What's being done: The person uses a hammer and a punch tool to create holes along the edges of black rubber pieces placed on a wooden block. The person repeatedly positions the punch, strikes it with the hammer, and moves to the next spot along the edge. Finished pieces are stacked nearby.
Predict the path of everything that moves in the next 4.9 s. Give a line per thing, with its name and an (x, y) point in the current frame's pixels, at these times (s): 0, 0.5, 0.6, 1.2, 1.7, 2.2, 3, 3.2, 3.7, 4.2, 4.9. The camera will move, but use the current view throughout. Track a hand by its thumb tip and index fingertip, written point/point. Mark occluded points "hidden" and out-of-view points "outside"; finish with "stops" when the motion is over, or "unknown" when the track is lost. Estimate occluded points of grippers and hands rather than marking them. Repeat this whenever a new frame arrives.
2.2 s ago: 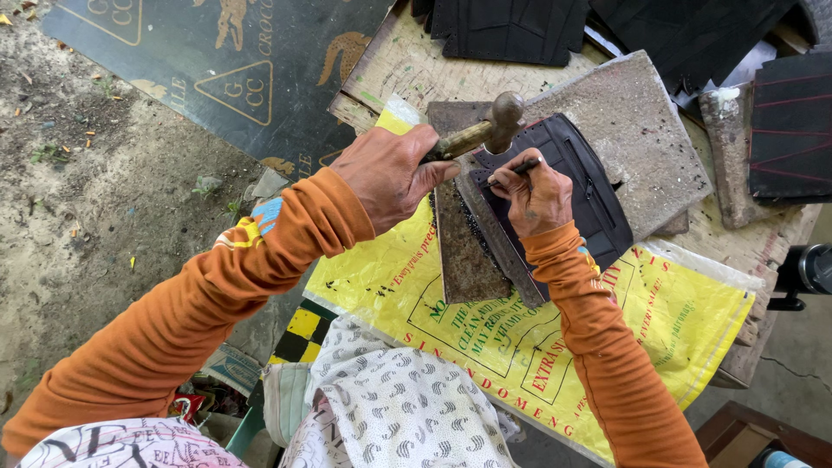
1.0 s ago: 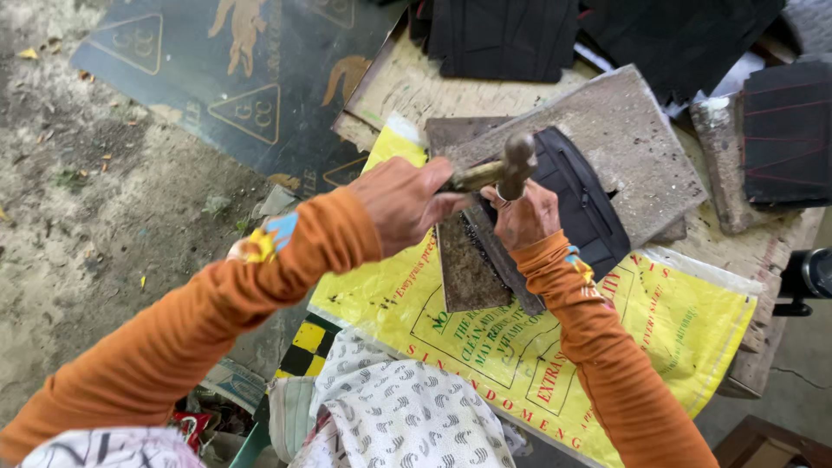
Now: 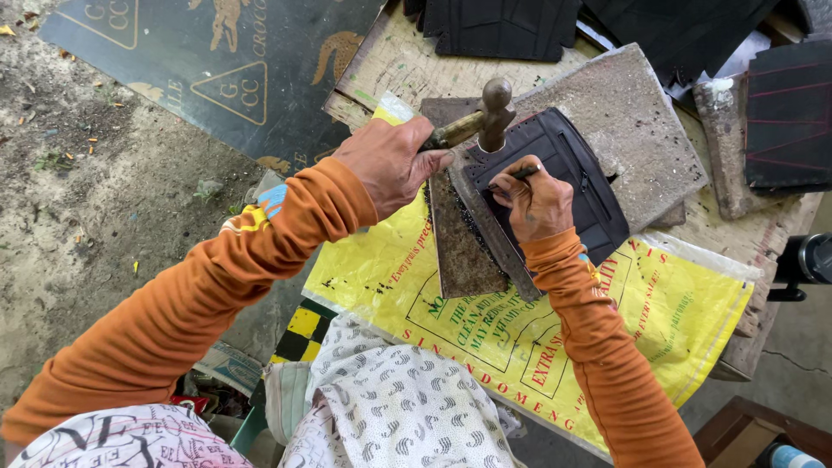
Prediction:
ball-peen hammer with wooden handle: (460, 130) (525, 133) (498, 159) (457, 161) (322, 152) (329, 155) (329, 155) (329, 155) (329, 155) (329, 155) (381, 112)
thin metal punch: (517, 175) (506, 179) (503, 180) (513, 172) (612, 270) (656, 276) (649, 274) (647, 276) (649, 271) (574, 221) (505, 171)
black rubber piece with zipper: (562, 179) (562, 179) (562, 179) (562, 179) (550, 195) (594, 194) (602, 194) (612, 192) (555, 189) (524, 183) (518, 162)
left hand: (451, 155)/(418, 150) (500, 174)/(470, 158) (488, 182)/(455, 173) (433, 189)/(415, 175) (451, 145)/(435, 107) (477, 154)/(468, 105) (480, 168)/(461, 115) (479, 168)/(459, 116) (457, 151)/(447, 124) (471, 153)/(465, 115) (396, 149)/(365, 117)
right hand: (504, 170)/(506, 180) (490, 177)/(496, 176) (488, 177)/(497, 180) (507, 162)/(510, 172) (620, 258)/(607, 257) (670, 272)/(653, 270) (656, 268)/(639, 265) (658, 266)/(647, 267) (645, 262)/(645, 258) (582, 217)/(571, 214) (495, 164)/(494, 173)

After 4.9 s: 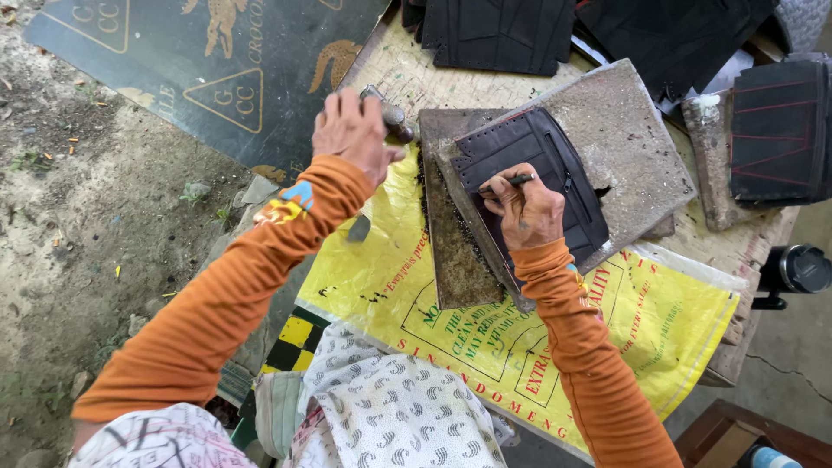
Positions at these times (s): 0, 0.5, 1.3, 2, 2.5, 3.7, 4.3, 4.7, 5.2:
ball-peen hammer with wooden handle: (382, 120) (381, 128) (536, 118) (490, 169) (458, 148) (494, 167) (479, 158) (524, 162) (539, 154)
left hand: (397, 158)/(366, 125) (392, 164)/(362, 148) (512, 174)/(497, 144) (481, 191)/(455, 177) (452, 179)/(418, 168) (485, 197)/(457, 176) (467, 189)/(436, 169) (505, 198)/(476, 181) (529, 189)/(502, 160)
right hand: (499, 176)/(497, 184) (494, 173)/(497, 180) (488, 181)/(494, 185) (484, 180)/(490, 180) (493, 180)/(498, 188) (489, 189)/(492, 187) stops

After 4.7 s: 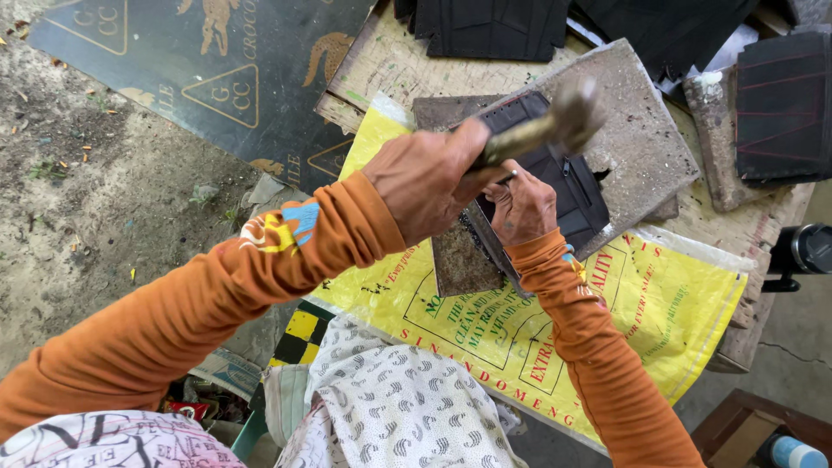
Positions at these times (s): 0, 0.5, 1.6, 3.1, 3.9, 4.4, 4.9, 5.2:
ball-peen hammer with wooden handle: (517, 139) (532, 130) (433, 79) (526, 7) (476, 107) (535, 102) (471, 121) (477, 119)
thin metal punch: (503, 179) (505, 177) (522, 160) (498, 148) (503, 154) (501, 159) (510, 164) (505, 166)
black rubber piece with zipper: (554, 177) (554, 177) (509, 134) (529, 141) stops
left hand: (498, 175)/(468, 160) (520, 164)/(493, 137) (464, 126)/(425, 91) (515, 82)/(505, 41) (466, 136)/(437, 119) (520, 130)/(495, 103) (458, 151)/(428, 131) (463, 151)/(431, 134)
right hand: (486, 176)/(492, 178) (492, 174)/(493, 173) (514, 151)/(512, 157) (484, 146)/(486, 146) (484, 151)/(492, 159) (482, 156)/(487, 152) (495, 160)/(499, 167) (489, 161)/(495, 171)

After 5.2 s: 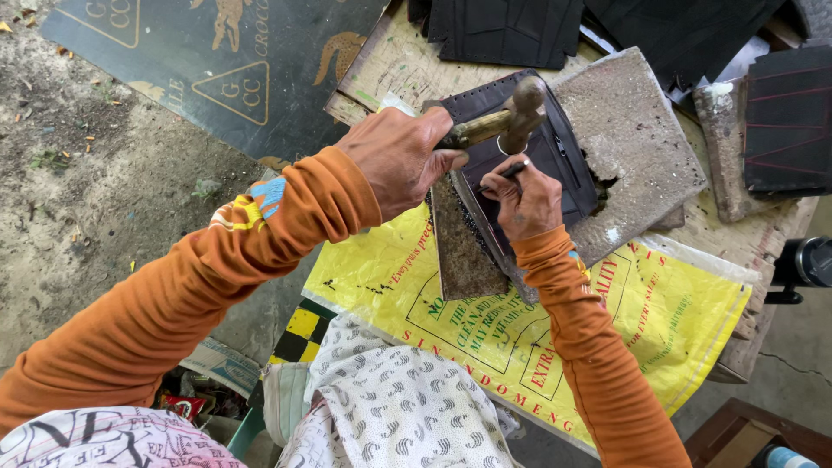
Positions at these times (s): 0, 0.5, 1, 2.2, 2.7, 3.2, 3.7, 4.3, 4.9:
ball-peen hammer with wooden handle: (481, 127) (524, 147) (478, 133) (588, 20) (489, 151) (484, 149) (557, 127) (503, 174) (486, 151)
thin metal punch: (507, 174) (504, 176) (514, 182) (512, 183) (515, 186) (515, 188) (507, 192) (503, 194) (522, 196)
left hand: (467, 159)/(435, 140) (522, 162)/(499, 140) (460, 163)/(432, 145) (553, 129)/(524, 103) (466, 181)/(436, 160) (462, 180)/(432, 156) (524, 174)/(488, 156) (479, 197)/(457, 176) (465, 178)/(451, 152)
right hand: (491, 169)/(497, 179) (491, 171)/(490, 171) (501, 175)/(503, 184) (491, 176)/(497, 180) (500, 183)/(502, 189) (502, 185)/(503, 191) (492, 186)/(499, 192) (491, 190)/(497, 196) (509, 192)/(510, 200)

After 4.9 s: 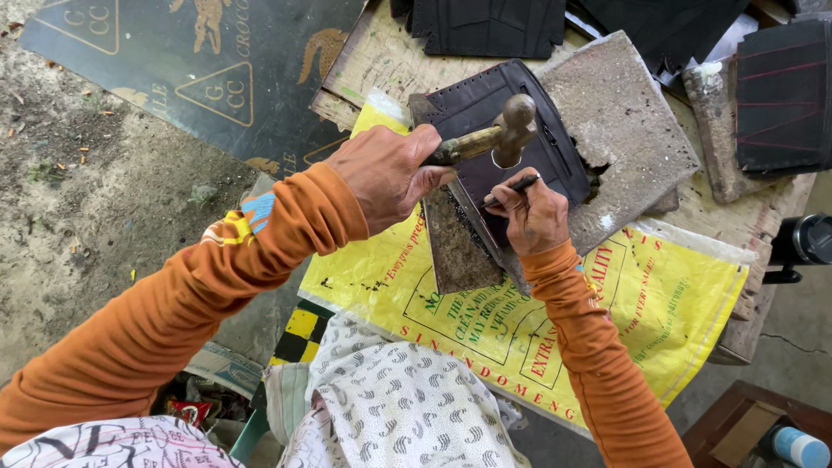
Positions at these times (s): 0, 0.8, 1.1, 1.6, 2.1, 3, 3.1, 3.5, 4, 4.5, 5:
ball-peen hammer with wooden handle: (473, 144) (508, 174) (522, 17) (342, 129) (281, 124) stops
thin metal punch: (515, 187) (503, 196) (509, 190) (539, 192) (648, 254) (645, 247) (610, 236) (538, 196) (531, 198) stops
black rubber piece with zipper: (517, 156) (517, 156) (517, 156) (517, 156) (523, 149) (496, 124) (496, 125) (496, 121) (497, 124) (498, 122) (507, 117)
left hand: (452, 174)/(437, 148) (486, 195)/(458, 180) (524, 151)/(489, 142) (346, 145)/(328, 133) (446, 135)/(408, 94) (440, 105)/(430, 83) (454, 132)/(431, 82) (457, 169)/(438, 78) (444, 133)/(415, 68) (420, 108)/(422, 65) (472, 107)/(453, 53)
right hand: (501, 184)/(502, 192) (486, 193)/(497, 199) (487, 192)/(495, 191) (552, 173)/(543, 186) (663, 249)/(649, 249) (655, 240)/(644, 237) (621, 231)/(612, 226) (547, 187)/(536, 190) (536, 187)/(525, 193) stops

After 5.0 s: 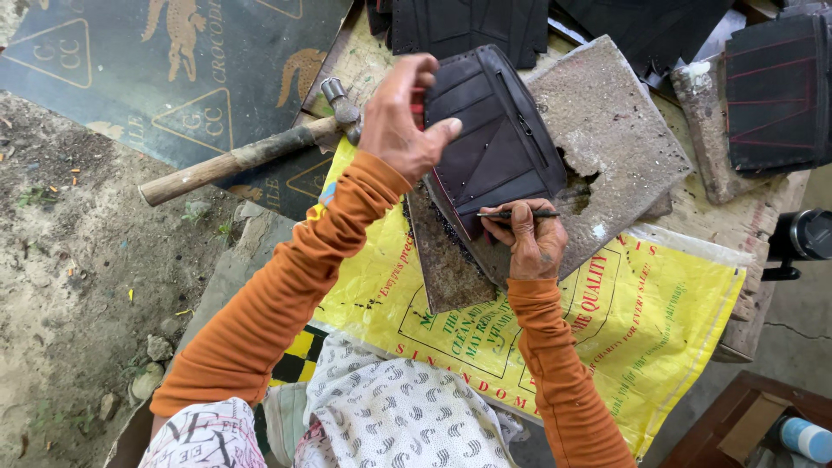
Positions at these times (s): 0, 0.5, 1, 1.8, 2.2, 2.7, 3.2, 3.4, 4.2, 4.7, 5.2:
ball-peen hammer with wooden handle: (265, 151) (265, 151) (265, 151) (253, 158) (347, 141) (468, 200) (462, 203) (428, 183) (422, 155) (436, 167) (492, 186)
thin metal punch: (519, 214) (517, 210) (494, 196) (488, 195) (485, 195) (480, 206) (480, 204) (486, 196) (496, 203) stops
left hand: (454, 128)/(432, 74) (434, 158)/(423, 110) (433, 154)/(424, 106) (327, 139)/(300, 120) (368, 161)/(349, 166) (473, 198)/(445, 192) (455, 215)/(432, 203) (423, 208)/(398, 196) (420, 177)/(394, 174) (436, 190)/(404, 177) (480, 205)/(448, 192)
right hand: (521, 205)/(512, 211) (524, 202)/(513, 208) (486, 190)/(484, 198) (476, 187)/(477, 199) (469, 188)/(477, 199) (465, 197)/(472, 200) (464, 198)/(471, 193) (467, 192)/(480, 199) (485, 197)/(485, 203) (480, 196)/(483, 204) (473, 201)/(481, 204)

